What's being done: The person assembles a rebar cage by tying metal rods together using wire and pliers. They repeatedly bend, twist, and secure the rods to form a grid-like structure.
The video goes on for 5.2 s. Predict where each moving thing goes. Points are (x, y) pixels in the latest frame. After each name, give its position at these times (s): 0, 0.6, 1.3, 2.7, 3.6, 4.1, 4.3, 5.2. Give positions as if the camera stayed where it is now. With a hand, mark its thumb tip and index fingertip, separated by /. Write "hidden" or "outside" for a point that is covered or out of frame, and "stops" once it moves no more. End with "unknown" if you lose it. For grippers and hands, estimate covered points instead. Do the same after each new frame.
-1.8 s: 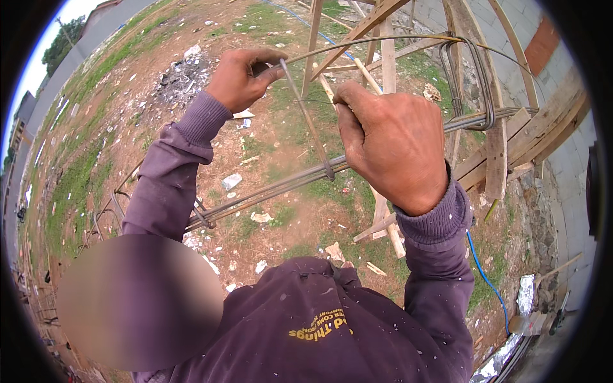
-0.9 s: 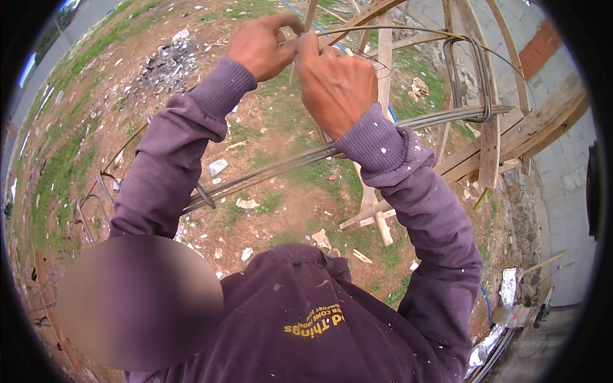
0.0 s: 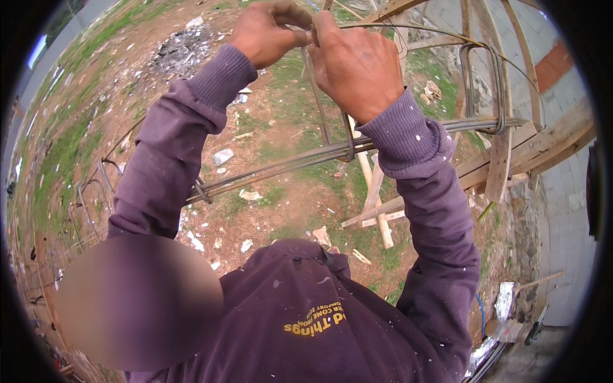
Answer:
thin tie wire: (388, 33) (312, 32) (315, 19) (310, 29) (297, 27) (298, 35) (299, 36) hidden
left hand: (300, 36)/(297, 20) (310, 44)/(305, 18) (303, 43)/(305, 25) (310, 36)/(306, 38) (307, 34)/(294, 41) (304, 39)/(292, 47) stops
right hand: (318, 48)/(326, 33) (320, 36)/(320, 29) (313, 26)/(319, 17) (322, 32)/(319, 26) (305, 31)/(305, 24) (298, 35)/(303, 28) (299, 41)/(307, 36) (330, 70)/(320, 51)

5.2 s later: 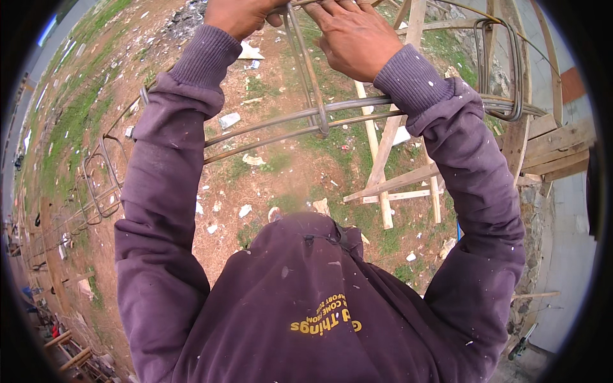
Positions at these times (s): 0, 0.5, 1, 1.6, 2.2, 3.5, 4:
pliers with yellow-green handles: hidden hidden hidden hidden hidden (467, 220) (487, 31)
left hand: outside/(276, 1) outside outside outside outside (430, 254)/(442, 243) (391, 169)/(384, 100)
right hand: (313, 21)/(303, 2) (335, 1)/(349, 5) outside (289, 3)/outside (500, 195)/(494, 198) (450, 243)/(520, 213) outside

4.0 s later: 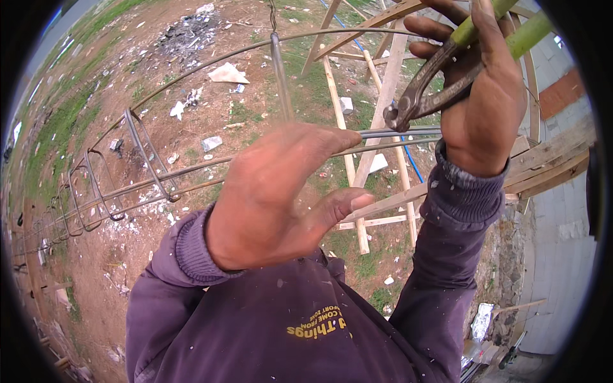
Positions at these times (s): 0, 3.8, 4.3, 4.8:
pliers with yellow-green handles: (458, 65) hidden (266, 38) (264, 32)
right hand: (469, 22)/outside outside outside unknown

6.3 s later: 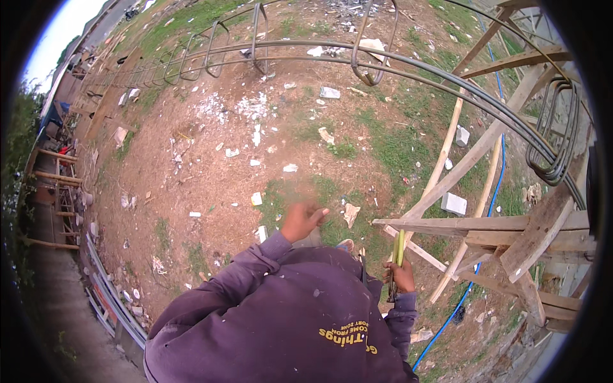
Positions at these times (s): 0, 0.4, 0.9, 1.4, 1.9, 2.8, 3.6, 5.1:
pliers with yellow-green handles: (397, 263) (357, 218) (335, 137) (369, 93) (359, 91) (341, 103) stops
thin tie wire: hidden hidden hidden hidden hidden (254, 115) (233, 121) (245, 117)
left hand: (323, 209)/(320, 212) (246, 214)/(249, 221) (208, 151)/(208, 158) (227, 123)/(225, 129) (248, 114)/(246, 115) (241, 126)/(243, 116) (226, 93)/(237, 102) (222, 27)/(234, 22)
right hand: (391, 263)/(393, 251) (344, 215)/(344, 201) (324, 143)/(324, 120) (390, 77)/(381, 61) (342, 97)/(357, 86) (257, 106)/(262, 116) (235, 131)/(229, 142) (239, 116)/(252, 110)

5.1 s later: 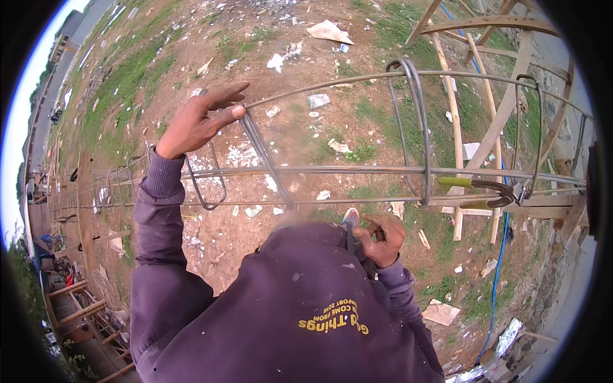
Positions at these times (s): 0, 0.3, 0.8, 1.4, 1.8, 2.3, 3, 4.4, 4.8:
thin tie wire: (364, 224) (359, 221) (353, 216) (346, 210) (312, 232) (187, 215) (167, 216) (135, 167) (141, 164)
left hand: (246, 103)/(249, 82) (292, 101)/(303, 78) (280, 94)/(289, 77) (193, 132)/(197, 117) (179, 139)/(175, 120) (167, 151)/(170, 137) (132, 167)/(127, 158) (138, 156)/(143, 154) (142, 158)/(148, 151)
right hand: (352, 225)/(367, 211) (297, 204)/(302, 193) (299, 197)/(311, 194) (336, 216)/(340, 219) (303, 241)/(304, 229) (186, 218)/(191, 210) (169, 221)/(166, 211) (134, 173)/(135, 172) (135, 171)/(139, 167)

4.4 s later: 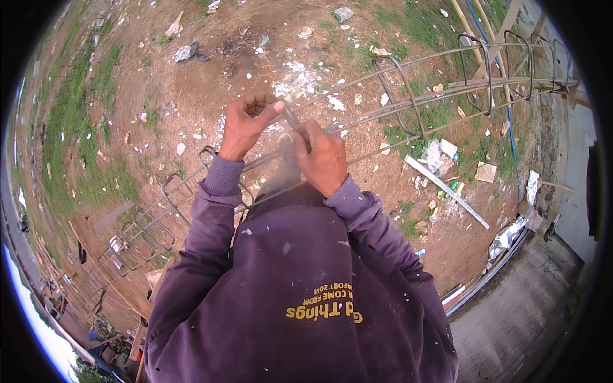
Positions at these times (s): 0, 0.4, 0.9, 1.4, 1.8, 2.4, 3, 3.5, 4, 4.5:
thin tie wire: (295, 124) (294, 116) (289, 108) (286, 96) (292, 97) (296, 105) (297, 102) (302, 99) (303, 105) (305, 108)
left hand: (281, 106)/(277, 103) (285, 108)/(278, 97) (286, 116)/(284, 98) (285, 110)/(285, 97) (286, 115)/(284, 103) (297, 117)/(283, 106) (295, 117)/(288, 101) (296, 117)/(296, 101) stops
right hand: (296, 136)/(301, 131) (302, 130)/(302, 120) (297, 121)/(298, 107) (299, 94)/(283, 78) (301, 92)/(299, 90) (300, 100)/(296, 99) (306, 97)/(305, 98) (304, 90)/(310, 92) (309, 111)/(312, 111) (322, 122)/(320, 108)

